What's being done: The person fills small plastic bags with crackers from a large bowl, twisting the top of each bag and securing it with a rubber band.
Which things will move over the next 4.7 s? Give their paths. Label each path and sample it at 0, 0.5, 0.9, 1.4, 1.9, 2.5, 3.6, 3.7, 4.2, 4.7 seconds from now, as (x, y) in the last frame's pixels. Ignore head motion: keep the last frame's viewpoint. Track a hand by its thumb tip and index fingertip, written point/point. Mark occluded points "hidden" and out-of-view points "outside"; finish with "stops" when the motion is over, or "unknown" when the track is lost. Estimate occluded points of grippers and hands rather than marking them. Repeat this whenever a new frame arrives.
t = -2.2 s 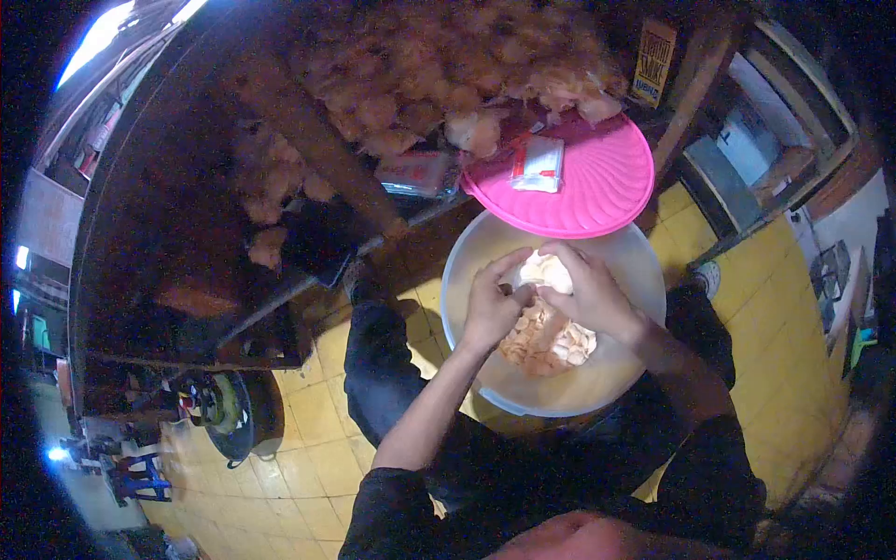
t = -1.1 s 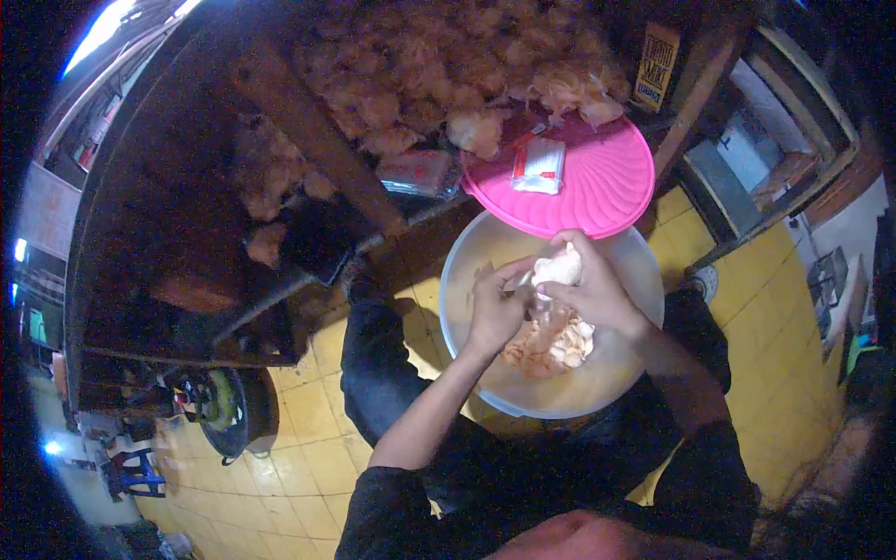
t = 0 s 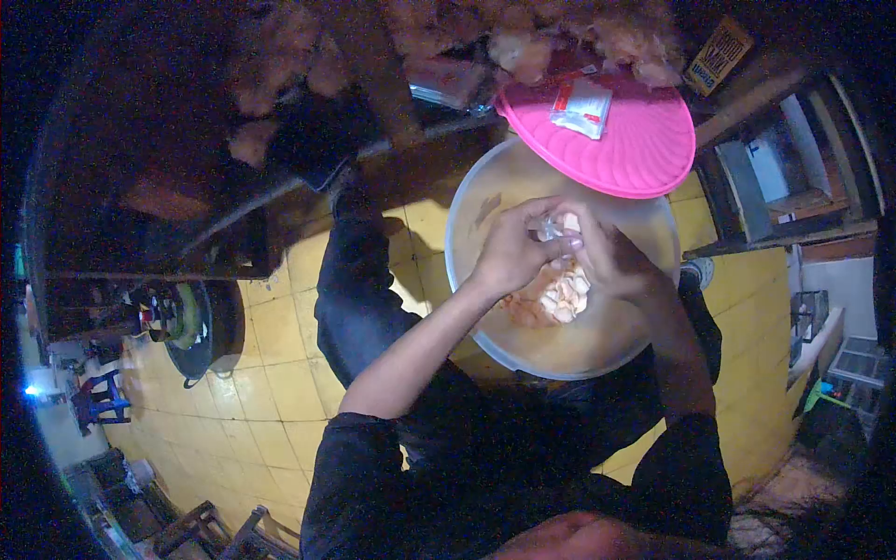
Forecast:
small clear plastic bag: (550, 245) (531, 286) (525, 256) (468, 196) (498, 212) (568, 262) (550, 256) (549, 257) (569, 258) (574, 240)
handful of crackers: (567, 225) (549, 252) hidden hidden hidden hidden hidden hidden hidden hidden
handful of crackers: hidden hidden hidden hidden (524, 284) (586, 223) hidden hidden hidden hidden
left hand: (579, 237)/(564, 198) (568, 249)/(567, 229) (498, 220)/(503, 209) (444, 197)/(446, 177) (478, 180)/(486, 166) (581, 252)/(582, 200) (549, 219)/(559, 217) (540, 219)/(551, 213) (554, 182)/(547, 185) (570, 188)/(576, 199)
right hand: (572, 235)/(555, 205) (551, 264)/(534, 229) (555, 225)/(553, 206) (523, 271)/(523, 265) (528, 287)/(524, 276) (580, 222)/(587, 198) (575, 231)/(575, 223) (574, 230)/(572, 221) (588, 218)/(585, 209) (592, 195)/(587, 187)

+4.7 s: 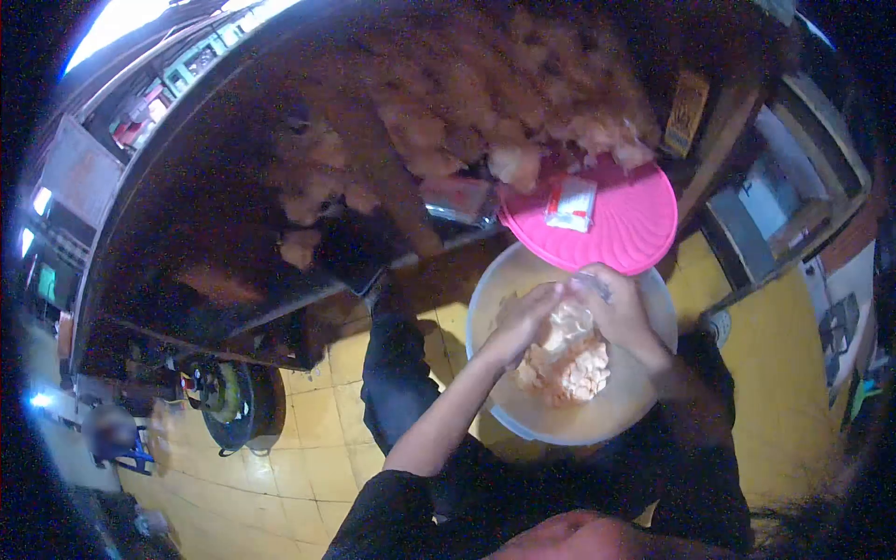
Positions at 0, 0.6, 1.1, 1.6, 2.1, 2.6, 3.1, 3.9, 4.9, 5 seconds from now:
small clear plastic bag: (567, 322) (560, 331) (571, 349) (546, 310) (518, 269) (567, 358) (568, 354) (573, 349) (562, 362) (564, 365)
left hand: (556, 280)/(568, 287) (566, 314)/(562, 312) (575, 325)/(576, 315) (582, 327)/(605, 341) (535, 291)/(540, 304) (560, 327)/(559, 347) (566, 318)/(556, 313) (549, 307)/(552, 296) (569, 324)/(560, 310) (565, 327)/(555, 313)
right hand: (577, 282)/(573, 276) (611, 267)/(605, 261) (582, 295)/(569, 279) (564, 330)/(558, 309) (583, 286)/(581, 290) (565, 339)/(554, 327) (565, 299)/(565, 295) (563, 313)/(554, 303) (570, 314)/(570, 308) (571, 316)/(573, 313)

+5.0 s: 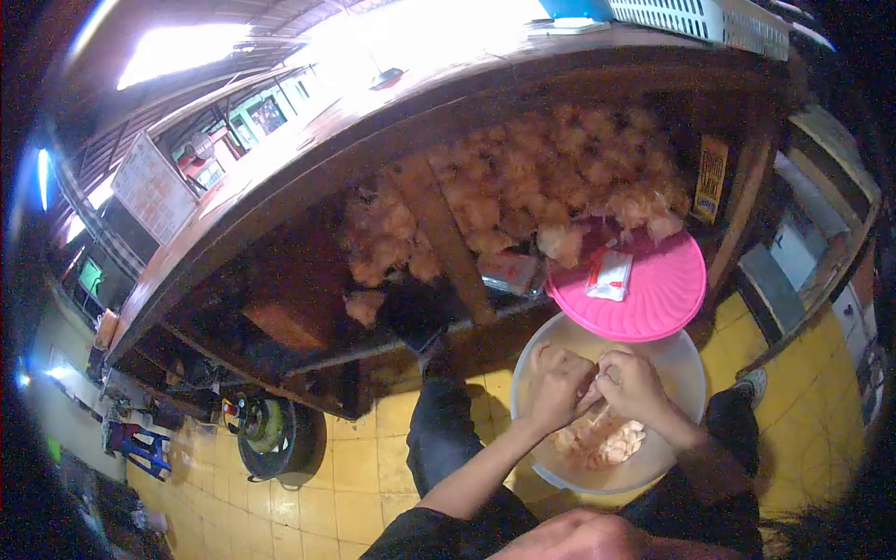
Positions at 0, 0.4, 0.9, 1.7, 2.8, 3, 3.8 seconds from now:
small clear plastic bag: (595, 417) (593, 409) (590, 409) (616, 411) hidden hidden hidden
left hand: (597, 383)/(589, 372) (588, 375)/(582, 372) (587, 369)/(590, 358) (605, 385)/(610, 374) (600, 286)/(604, 279) (606, 299)/(608, 293) (597, 299)/(604, 283)
right hand: (603, 374)/(605, 372) (598, 375)/(596, 365) (599, 372)/(600, 360) (621, 362)/(617, 368) (636, 306)/(637, 286) (634, 299)/(635, 283) (684, 284)/(678, 290)

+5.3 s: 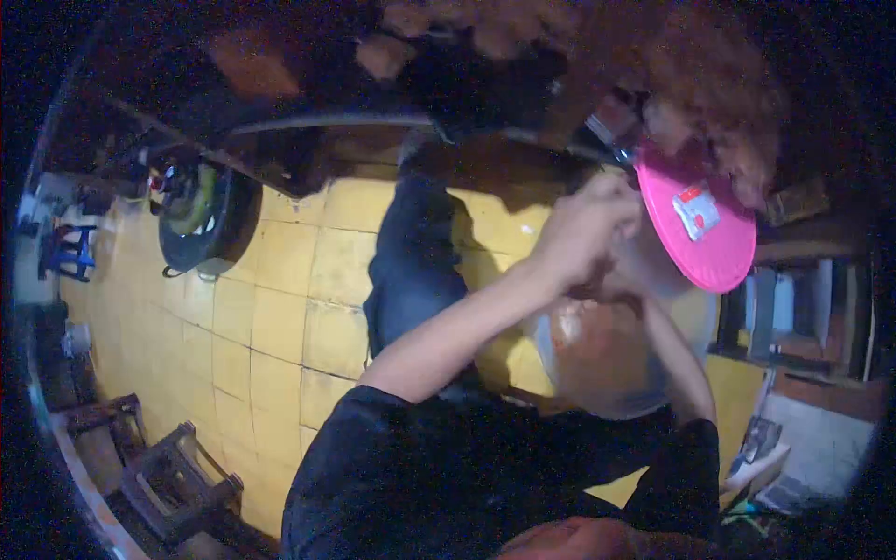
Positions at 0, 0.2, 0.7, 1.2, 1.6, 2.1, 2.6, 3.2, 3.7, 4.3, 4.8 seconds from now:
small clear plastic bag: (626, 252) (630, 266) (637, 293) (642, 314) (656, 329) (634, 308) (641, 304) (632, 291) (641, 300) (651, 311) (621, 310)
handful of crackers: hidden hidden (597, 346) (678, 304) (658, 291) (666, 303) (659, 299) (675, 302) (670, 297) (664, 289) (637, 284)
left hand: (624, 236)/(631, 217) (623, 239)/(627, 229) (628, 259)/(634, 251) (654, 290)/(662, 279) (685, 310)/(680, 284) (654, 288)/(653, 259) (664, 288)/(665, 271) (647, 272)/(646, 266) (593, 284)/(594, 261) (671, 291)/(666, 284) (643, 284)/(648, 270)
right hand: (587, 298)/(584, 296) (566, 327)/(562, 322) (577, 348)/(567, 336) (682, 289)/(695, 272) (670, 276)/(675, 265) (665, 302)/(666, 278) (669, 296)/(674, 271) (677, 287)/(675, 279) (673, 282)/(666, 277) (658, 286)/(660, 278) (627, 300)/(649, 270)

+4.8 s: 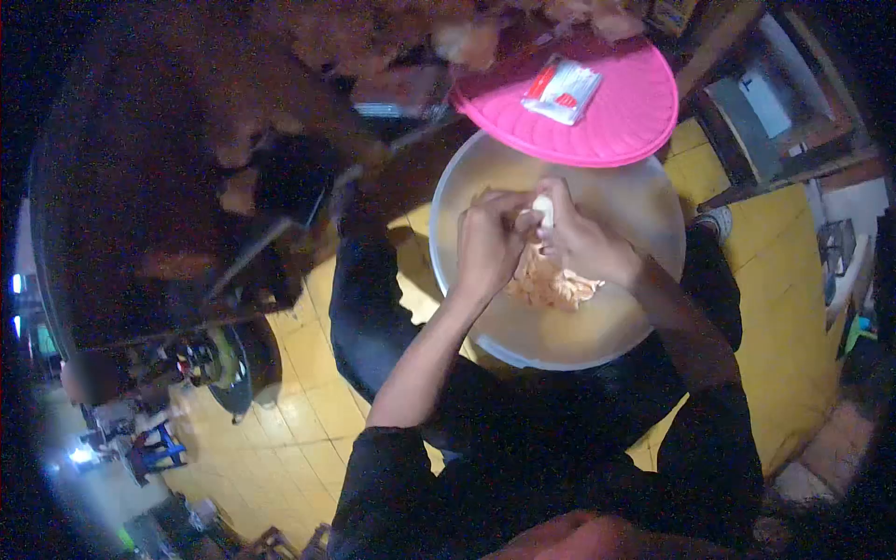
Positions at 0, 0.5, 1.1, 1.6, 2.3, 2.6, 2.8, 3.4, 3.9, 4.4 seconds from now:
small clear plastic bag: (535, 252) (515, 247) (478, 254) (495, 238) (541, 251) (543, 246) (543, 246) (535, 247) stops
left hand: (533, 214)/(531, 197) (486, 203)/(483, 180) (450, 218)/(458, 203) (476, 209)/(477, 184) (556, 223)/(539, 196) (557, 226)/(547, 200) (552, 223)/(538, 190) (542, 216)/(536, 199) (533, 200)/(542, 191) (528, 228)/(535, 202)
right hand: (544, 234)/(544, 190) (540, 205)/(522, 188) (546, 300)/(543, 294) (543, 223)/(530, 208) (547, 237)/(541, 211) (555, 225)/(553, 194) (565, 225)/(548, 183) (546, 230)/(543, 198) (569, 222)/(541, 172) (557, 208)/(543, 194)

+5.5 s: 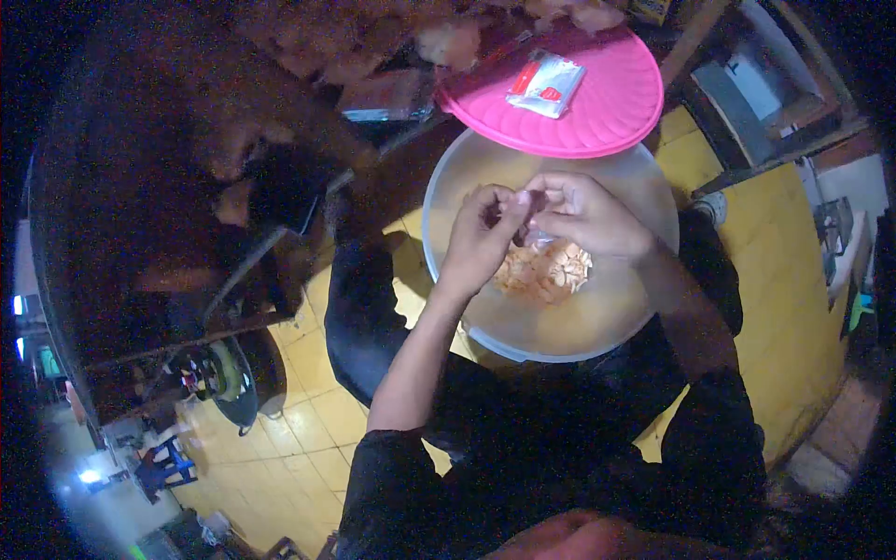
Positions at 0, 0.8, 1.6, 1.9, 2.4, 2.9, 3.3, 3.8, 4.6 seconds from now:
small clear plastic bag: (533, 252) (511, 246) (504, 231) (461, 228) (435, 196) (478, 221) (526, 236) (522, 229) (495, 182)
handful of crackers: hidden hidden hidden hidden hidden (524, 222) (532, 200) (539, 204) hidden
left hand: (523, 195)/(517, 202) (507, 209)/(501, 215) (467, 207)/(459, 199) (422, 222)/(426, 203) (429, 202)/(424, 180) (468, 202)/(456, 170) (526, 219)/(512, 178) (531, 226)/(523, 183) (492, 202)/(568, 216)
right hand: (529, 212)/(522, 205) (509, 226)/(504, 196) (518, 203)/(514, 175) (546, 218)/(535, 213) (542, 286)/(535, 283) (521, 234)/(512, 224) (538, 212)/(520, 179) (523, 207)/(516, 168) (524, 294)/(510, 283)

